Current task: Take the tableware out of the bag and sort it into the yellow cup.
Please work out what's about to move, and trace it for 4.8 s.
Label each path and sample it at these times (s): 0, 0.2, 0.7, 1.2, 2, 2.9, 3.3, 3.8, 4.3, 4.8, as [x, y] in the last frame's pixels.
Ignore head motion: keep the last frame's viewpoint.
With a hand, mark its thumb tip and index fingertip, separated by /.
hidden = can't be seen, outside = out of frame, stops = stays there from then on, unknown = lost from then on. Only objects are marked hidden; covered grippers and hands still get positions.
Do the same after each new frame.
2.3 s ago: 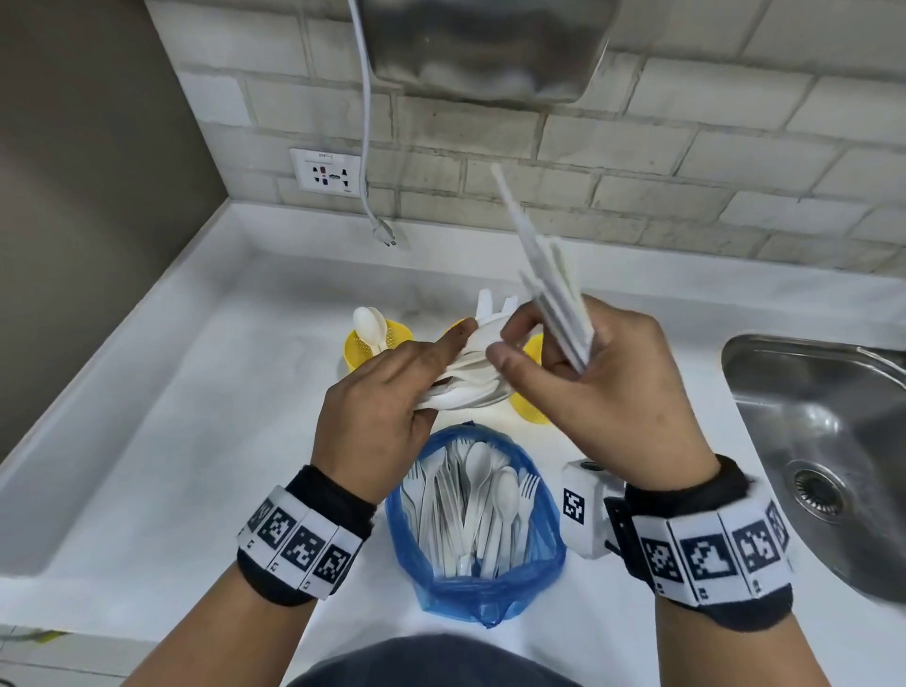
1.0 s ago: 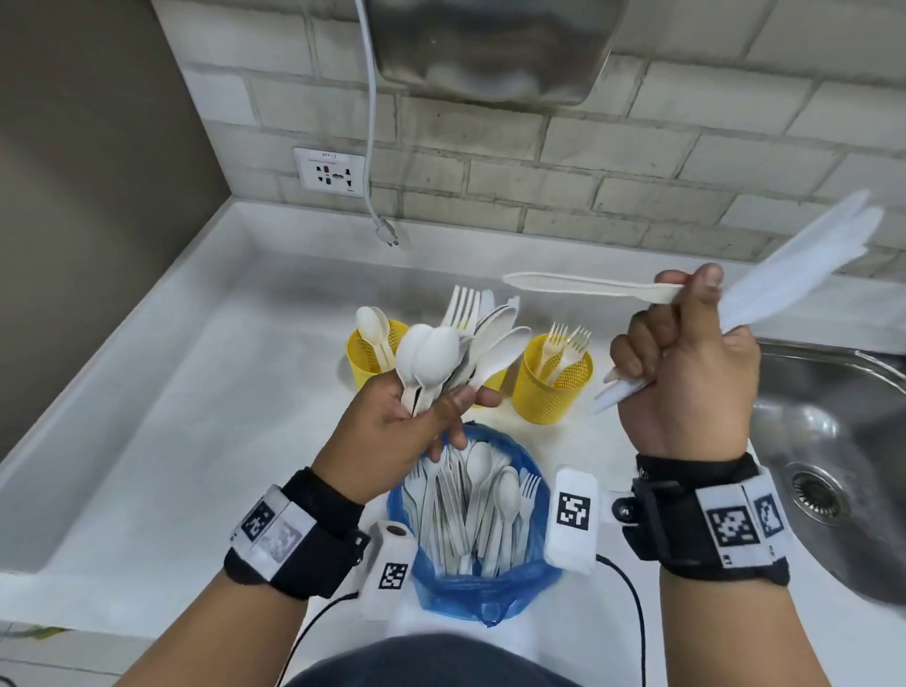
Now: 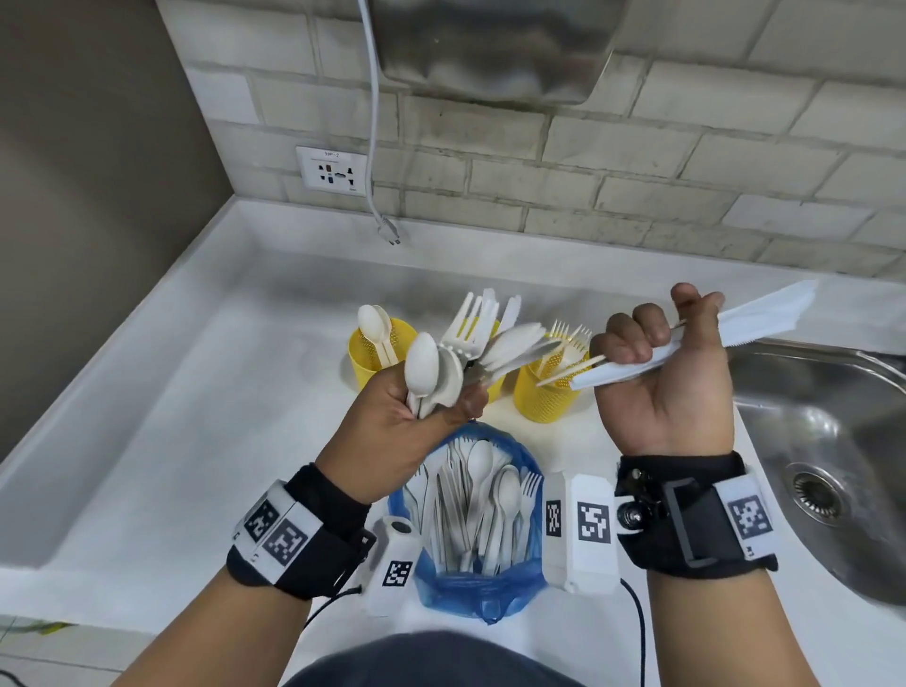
bunch of white plastic knives: [701, 337] [696, 338] [709, 284] [506, 348] [548, 321] [482, 326] stops
bunch of white plastic spoons: [442, 380] [445, 387] [437, 362] [421, 383] [424, 365] [430, 364] [438, 364] [445, 366] [443, 379] [440, 390]
few white plastic forks: [464, 337] [474, 345] hidden hidden hidden [440, 320] [446, 320] [443, 319] [443, 327] [444, 340]
left hand: [482, 391]/[486, 392] [483, 401]/[487, 369] [463, 366]/[454, 412] [445, 351]/[458, 364] [452, 369]/[468, 395] [456, 373]/[478, 392] [462, 370]/[486, 389] [449, 361]/[490, 398] [450, 375]/[485, 379] [448, 390]/[480, 395]
right hand: [707, 290]/[674, 295] [690, 288]/[667, 302] [652, 246]/[630, 325] [467, 335]/[463, 358] [524, 304]/[517, 344] [474, 312]/[500, 303] [492, 328]/[483, 335] [485, 337]/[478, 344] [488, 347]/[479, 366] [468, 364]/[462, 374]

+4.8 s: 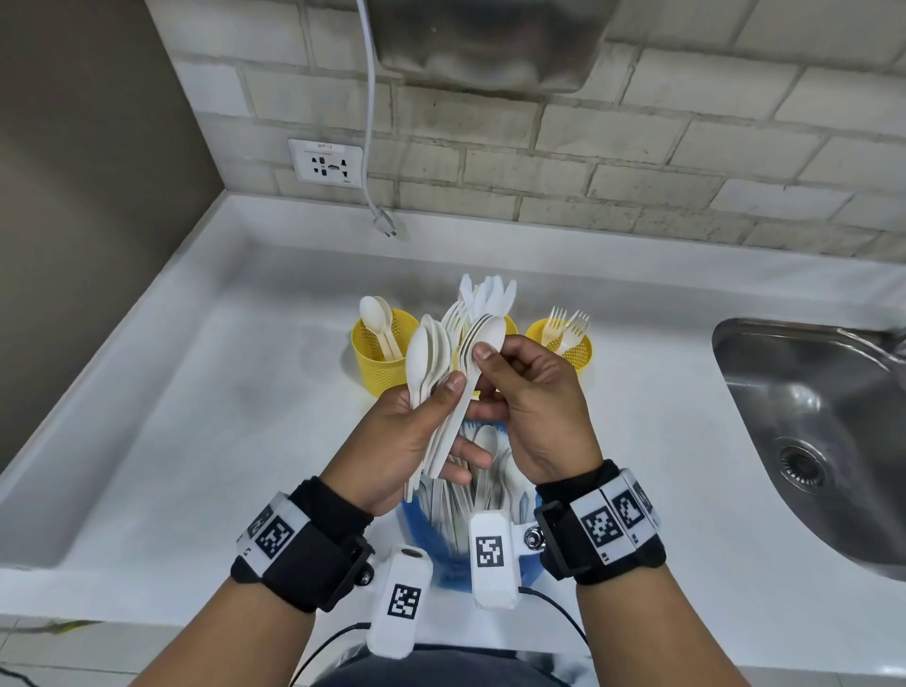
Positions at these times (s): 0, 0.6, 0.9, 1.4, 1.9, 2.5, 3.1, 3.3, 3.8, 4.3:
bunch of white plastic spoons: [450, 375] [568, 375] [583, 352] [530, 363] [552, 367] [526, 388] [564, 392] [596, 384] [574, 372] [658, 373]
few white plastic forks: [453, 326] [461, 353] [467, 355] [466, 354] [464, 352] [455, 351] [468, 358] [482, 358] [513, 373] [546, 389]
left hand: [460, 374]/[489, 378] [463, 392]/[495, 397] [462, 393]/[496, 396] [474, 405]/[478, 421] [463, 395]/[478, 401] [453, 392]/[477, 409] [466, 395]/[476, 404] [478, 398]/[481, 395] [538, 389]/[550, 358] [588, 411]/[555, 402]
right hand: [476, 349]/[471, 359] [577, 332]/[554, 345] [554, 321]/[543, 354] [485, 361]/[476, 353] [501, 365]/[500, 368] [472, 390]/[467, 395] [564, 354]/[540, 362] [595, 341]/[581, 364] [524, 381]/[539, 388] [605, 359]/[621, 370]

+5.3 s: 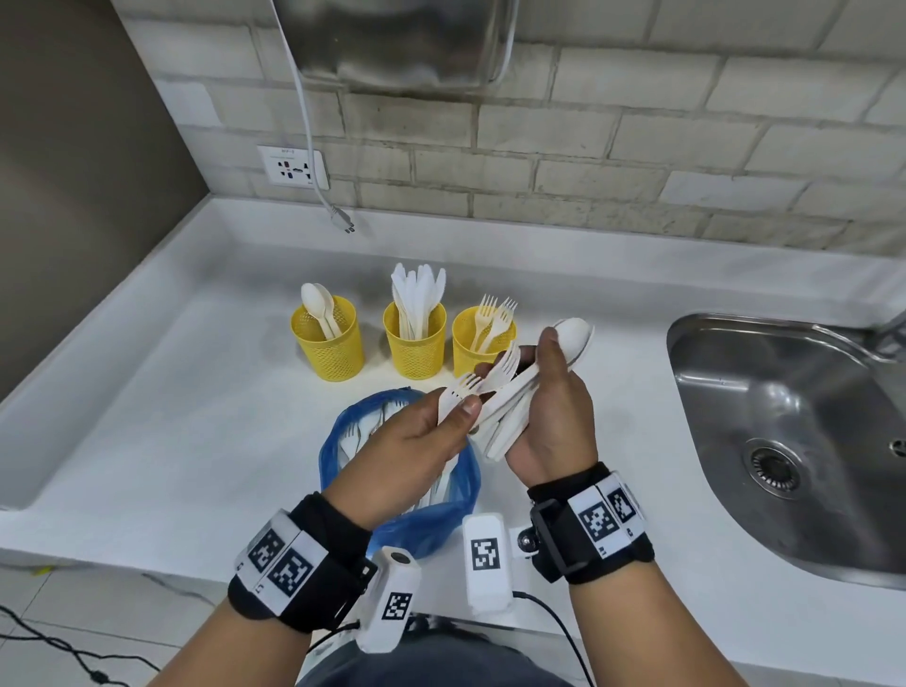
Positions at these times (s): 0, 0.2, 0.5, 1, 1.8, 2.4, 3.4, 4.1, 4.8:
bunch of white plastic spoons: [538, 380] [559, 367] [600, 351] [548, 359] [525, 364] [518, 366] [539, 356] [589, 341] [566, 343]
few white plastic forks: [467, 394] [464, 386] [459, 381] [457, 389] [455, 400] [459, 408] [485, 395] [423, 307] [479, 306]
left hand: [474, 398]/[494, 396] [455, 395]/[469, 428] [451, 390]/[465, 428] [454, 375]/[486, 414] [473, 379]/[465, 432] [460, 364]/[489, 416] [500, 406]/[507, 392] [436, 315]/[430, 285] [488, 304]/[480, 284]
right hand: [539, 331]/[506, 353] [566, 324]/[519, 356] [603, 308]/[571, 351] [509, 344]/[506, 371] [483, 363]/[478, 346] [479, 365]/[476, 350] [497, 359]/[501, 354] [572, 305]/[564, 339] [542, 319]/[520, 345]

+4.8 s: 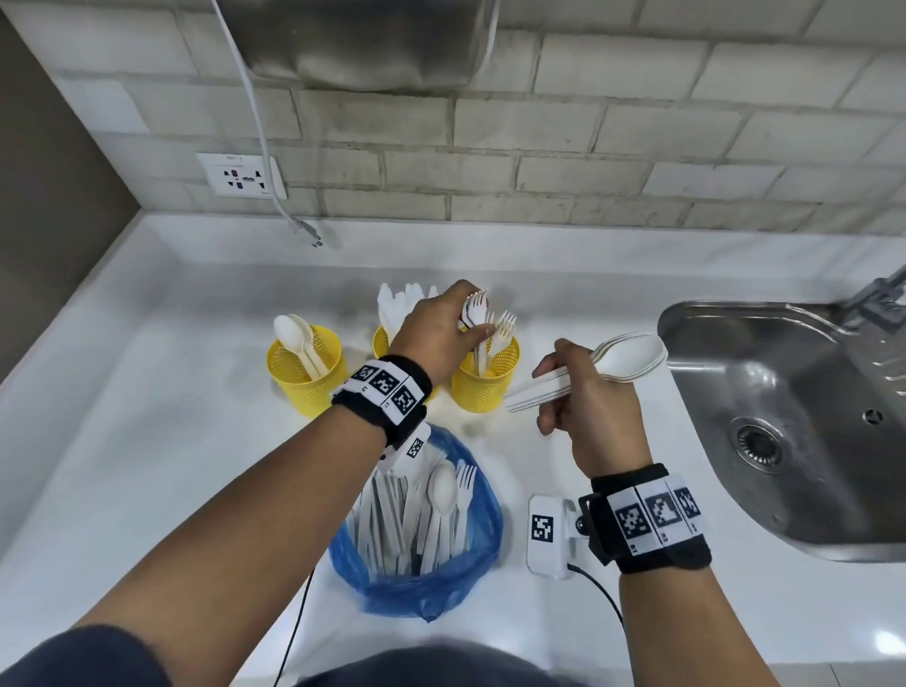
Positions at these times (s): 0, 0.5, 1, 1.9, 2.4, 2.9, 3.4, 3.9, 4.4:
bunch of white plastic spoons: [592, 371] [566, 377] [518, 350] [304, 328] [304, 342] [319, 345] [312, 333] [312, 340] [324, 332]
yellow mesh cup: [309, 373] [309, 373] [317, 374] [319, 382] [321, 381] [320, 382] [321, 383] [320, 383] [337, 372]
yellow mesh cup: [388, 348] [388, 348] [388, 348] [388, 348] [388, 348] [388, 348] [388, 348] [388, 348] [385, 368]
left hand: [491, 324]/[479, 302] [488, 329]/[468, 289] [330, 386]/[314, 358] [296, 388]/[307, 382] [295, 390]/[307, 381] [292, 348]/[307, 317] [307, 334]/[286, 317] [306, 354]/[278, 298] [339, 376]/[301, 313]
right hand: [562, 345]/[541, 376] [523, 363]/[526, 382] [477, 344]/[481, 353] [290, 348]/[302, 353] [296, 333]/[306, 296] [339, 350]/[313, 330] [319, 329]/[318, 311] [345, 351]/[336, 328] [401, 375]/[398, 375]

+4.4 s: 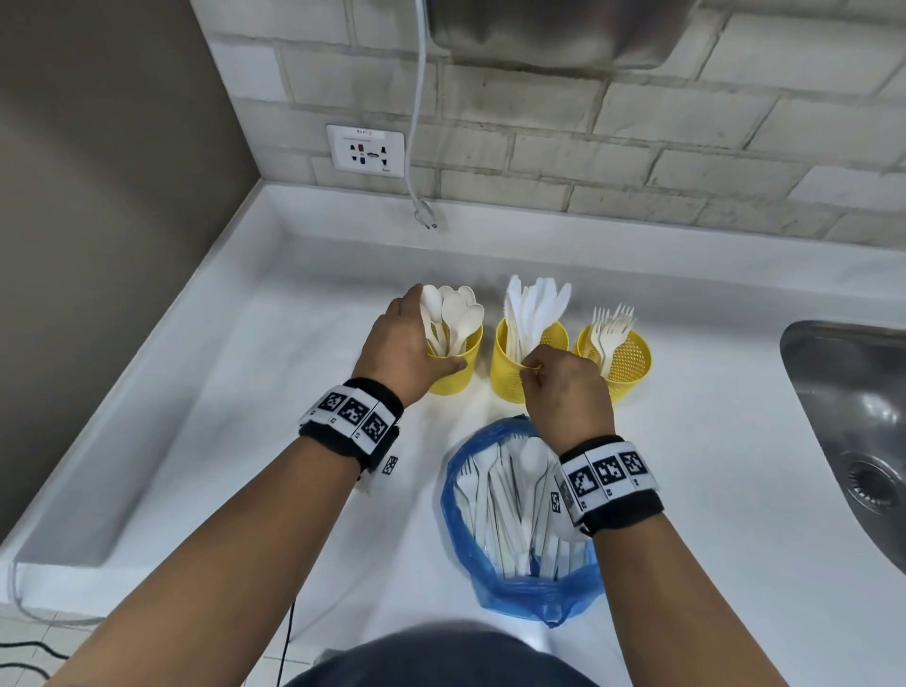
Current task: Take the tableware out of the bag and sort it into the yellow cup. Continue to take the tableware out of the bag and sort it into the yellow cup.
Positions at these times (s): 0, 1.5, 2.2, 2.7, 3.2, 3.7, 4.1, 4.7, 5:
bundle of mixed white plastic cutlery: [517, 507] [517, 507] [519, 490] [528, 495] [528, 494] [543, 492] [544, 491] [542, 484] [525, 481]
blue plastic bag: [521, 524] [555, 554] [626, 597] stops
left hand: [464, 364]/[428, 296] [547, 598]/[504, 605] [518, 518]/[475, 483] [521, 524]/[497, 524] [525, 504]/[500, 489] [564, 471]/[548, 497] [549, 514]/[539, 478] [592, 552]/[549, 496] [559, 524]/[522, 481]
right hand: [531, 370]/[525, 369] [587, 574]/[614, 606] [557, 530]/[570, 531] [580, 516]/[610, 537] [575, 529]/[610, 544] [583, 528]/[586, 530] [590, 533]/[581, 521] [586, 529]/[583, 548] [602, 550]/[621, 585]

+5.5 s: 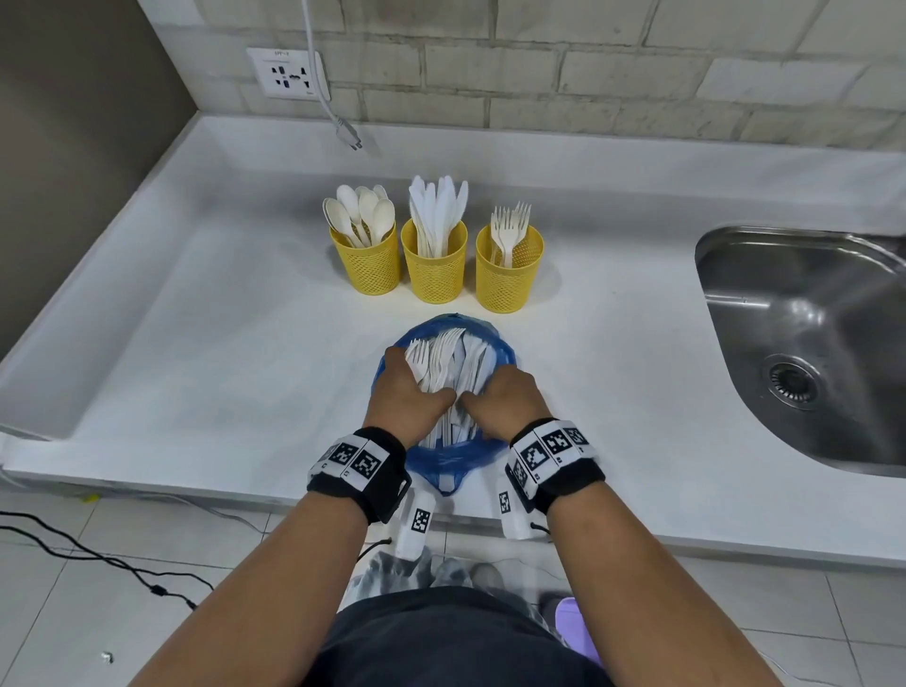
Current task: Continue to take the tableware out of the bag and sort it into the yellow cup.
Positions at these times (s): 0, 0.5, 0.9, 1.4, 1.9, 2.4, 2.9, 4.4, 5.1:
bundle of mixed white plastic cutlery: [447, 373] [441, 377] [441, 374] [452, 372] [456, 366] [459, 364] [454, 365] [452, 315] [474, 309]
left hand: [446, 390]/[419, 362] [441, 384]/[412, 356] [442, 380]/[414, 342] [460, 383]/[457, 352] [473, 386]/[445, 334] [480, 373]/[442, 323] [476, 375]/[476, 350] [484, 304]/[480, 292] [514, 308]/[523, 293]
right hand: [465, 396]/[483, 407] [487, 395]/[497, 412] [486, 395]/[488, 397] [468, 366]/[470, 368] [470, 360]/[456, 345] [471, 338]/[463, 339] [457, 335]/[456, 308] [435, 368]/[446, 304] [453, 362]/[445, 354]

